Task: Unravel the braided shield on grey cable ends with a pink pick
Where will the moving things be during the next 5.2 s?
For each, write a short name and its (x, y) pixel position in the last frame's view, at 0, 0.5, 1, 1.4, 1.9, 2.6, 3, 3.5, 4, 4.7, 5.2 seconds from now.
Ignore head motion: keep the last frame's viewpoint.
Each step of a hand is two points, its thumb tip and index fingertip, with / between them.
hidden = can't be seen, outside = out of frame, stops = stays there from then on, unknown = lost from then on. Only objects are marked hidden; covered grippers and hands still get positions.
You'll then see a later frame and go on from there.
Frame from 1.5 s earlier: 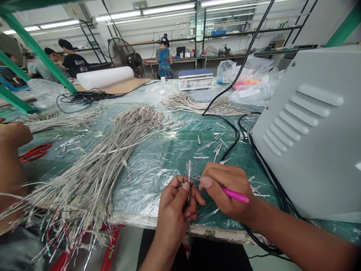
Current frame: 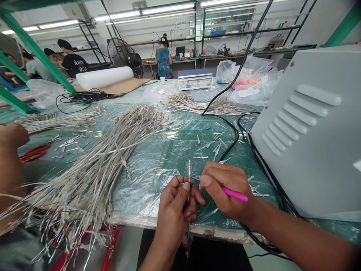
pink pick: (227, 191) (221, 182) (220, 161) (231, 186) (228, 187) (227, 187) (225, 189) (220, 182) (223, 175) (224, 191) (218, 196)
right hand: (203, 177)/(206, 198) (201, 167)/(208, 187) (206, 153)/(215, 169) (207, 175)/(210, 195) (202, 176)/(208, 198) (202, 175)/(208, 199) (200, 177)/(204, 198) (196, 174)/(197, 184) (200, 167)/(199, 176) (200, 178)/(203, 194) (195, 183)/(202, 197)

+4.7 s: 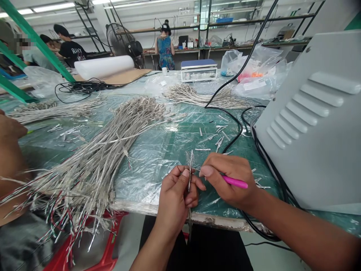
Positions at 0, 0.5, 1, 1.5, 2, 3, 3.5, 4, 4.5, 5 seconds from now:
pink pick: (228, 180) (221, 185) (228, 179) (218, 183) (218, 163) (219, 162) (218, 164) (204, 178) (201, 179) (204, 160)
grey cable with braided shield: (190, 187) (189, 187) (190, 186) (190, 188) (192, 190) (191, 189) (193, 181) (184, 190) (180, 187) (186, 188)
left hand: (192, 168)/(192, 175) (193, 169)/(192, 174) (193, 169)/(192, 173) (192, 169)/(192, 175) (200, 169)/(200, 177) (198, 177)/(197, 180) (196, 163)/(190, 162) (187, 162)/(185, 169) (182, 163)/(180, 168) (182, 161)/(183, 170)
right hand: (203, 167)/(205, 183) (198, 172)/(204, 186) (203, 165)/(208, 183) (196, 168)/(206, 182) (200, 151)/(214, 168) (202, 153)/(190, 161) (201, 154)/(198, 163) (193, 175)/(188, 173) (192, 169)/(189, 172) (191, 160)/(186, 155)

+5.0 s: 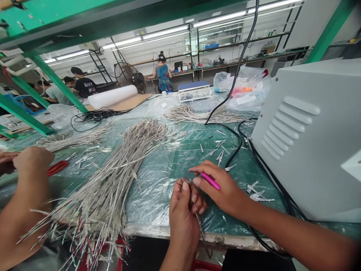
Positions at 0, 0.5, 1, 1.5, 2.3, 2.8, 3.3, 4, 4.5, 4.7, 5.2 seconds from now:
pink pick: (206, 178) (220, 173) (221, 176) (221, 178) (217, 181) (219, 180) (233, 201) stops
grey cable with braided shield: (193, 206) (202, 200) (195, 201) (203, 204) (197, 205) (196, 205) stops
left hand: (187, 181)/(189, 188) (207, 190)/(205, 192) (196, 192)/(200, 192) (208, 195)/(206, 195) (200, 194)/(199, 196) (199, 195)/(197, 194) (194, 192)/(194, 194) stops
right hand: (196, 179)/(190, 174) (207, 167)/(212, 174) (203, 169)/(203, 182) (203, 172)/(214, 186) (198, 182)/(202, 192) (200, 179)/(203, 189) (221, 191)/(206, 200) (212, 192)/(208, 208) (211, 191)/(211, 209) (212, 191)/(211, 210) (211, 188)/(206, 204)

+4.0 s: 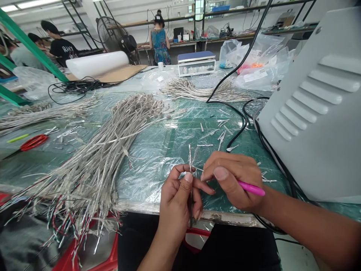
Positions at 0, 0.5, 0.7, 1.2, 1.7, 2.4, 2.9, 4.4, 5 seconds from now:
pink pick: (239, 184) (239, 183) (240, 183) (239, 182) (243, 181) (258, 178) (241, 176) (243, 183) (239, 182)
right hand: (216, 171)/(209, 188) (215, 170)/(212, 190) (216, 170)/(212, 191) (215, 166)/(207, 184) (220, 169)/(204, 177) (238, 161)/(220, 179) (215, 165)/(214, 184) (217, 170)/(224, 193) (215, 169)/(218, 192)

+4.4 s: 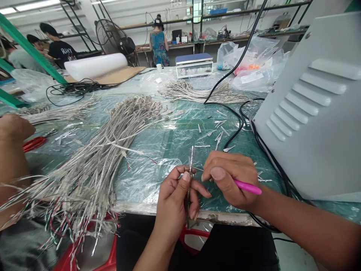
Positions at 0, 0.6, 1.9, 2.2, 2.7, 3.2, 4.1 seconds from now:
pink pick: (236, 183) (233, 182) (230, 164) (252, 172) (237, 182) stops
right hand: (212, 170)/(219, 193) (210, 169)/(214, 192) (206, 152)/(204, 170) (232, 152)/(217, 171) (211, 172)/(220, 194) (210, 172)/(220, 194) (211, 172)/(217, 194)

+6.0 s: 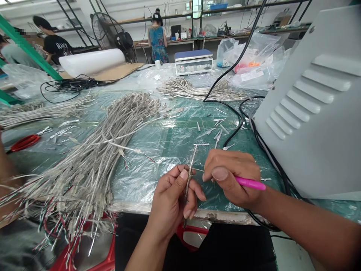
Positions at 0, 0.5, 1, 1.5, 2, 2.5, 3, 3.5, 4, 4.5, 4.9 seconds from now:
pink pick: (239, 180) (240, 180) (237, 180) (237, 180) (237, 181) (236, 178) (255, 156) (241, 178) (237, 177) (241, 178) (242, 178)
left hand: (188, 169)/(195, 175) (191, 171)/(197, 174) (191, 170)/(196, 173) (192, 172)/(194, 172) (191, 172)/(195, 175) (192, 171)/(197, 174) (195, 173)/(198, 175) (194, 172)/(196, 173) (196, 172)/(196, 174) stops
right hand: (212, 170)/(214, 193) (212, 169)/(214, 191) (211, 167)/(214, 190) (211, 168)/(214, 191) (212, 168)/(215, 191) (210, 165)/(210, 185) (238, 136)/(220, 150) (215, 166)/(213, 186) (209, 167)/(210, 187) (216, 165)/(218, 188) (215, 165)/(219, 188)

